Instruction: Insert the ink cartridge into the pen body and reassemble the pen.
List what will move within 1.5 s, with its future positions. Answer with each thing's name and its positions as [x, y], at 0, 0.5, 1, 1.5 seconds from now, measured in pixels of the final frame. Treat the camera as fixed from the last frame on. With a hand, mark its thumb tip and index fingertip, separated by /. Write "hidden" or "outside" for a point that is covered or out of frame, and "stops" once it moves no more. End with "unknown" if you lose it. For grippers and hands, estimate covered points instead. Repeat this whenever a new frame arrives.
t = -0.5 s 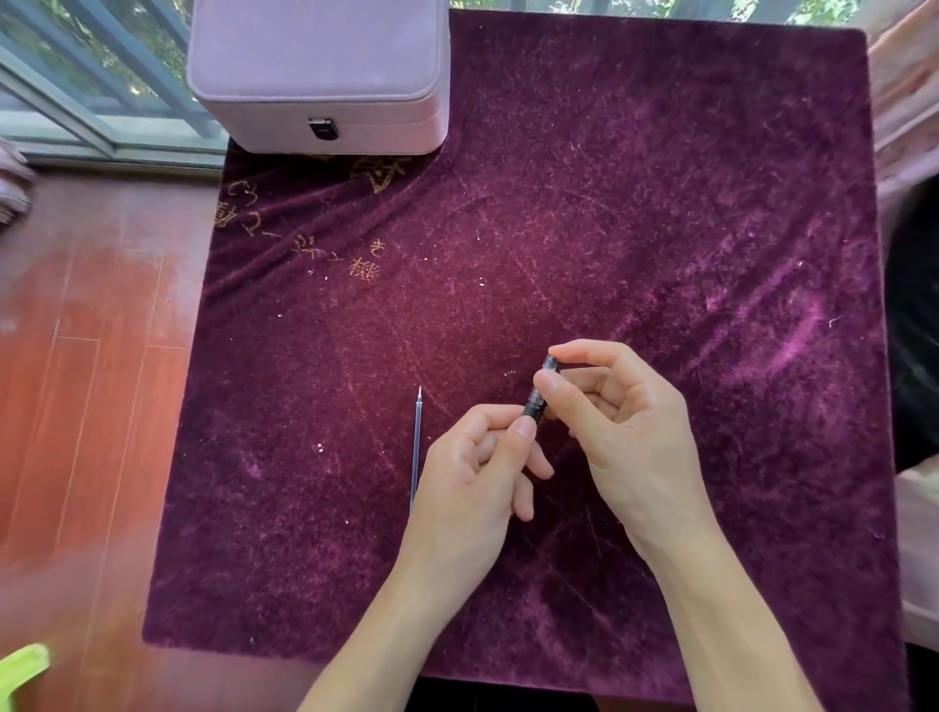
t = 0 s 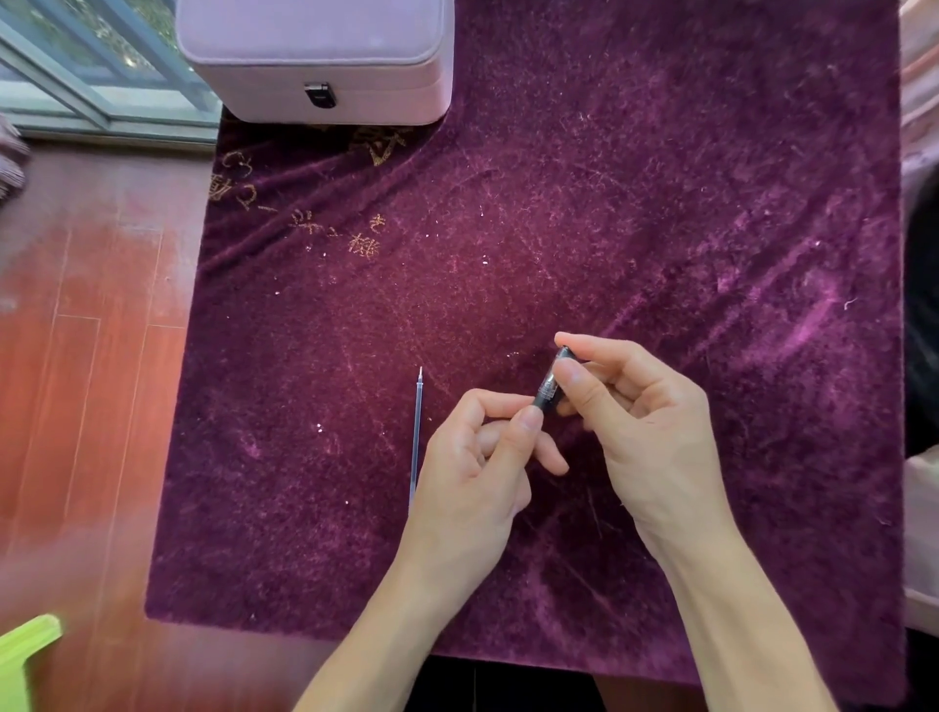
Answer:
black capped pen: [538, 407] [534, 416] [518, 461] [516, 449]
left hand: [522, 411]/[535, 415] [519, 422]/[534, 427] [519, 462]/[520, 475] [477, 579]/[487, 574]
right hand: [565, 369]/[561, 343] [561, 379]/[556, 359] [527, 442]/[533, 417] [522, 394]/[532, 385]

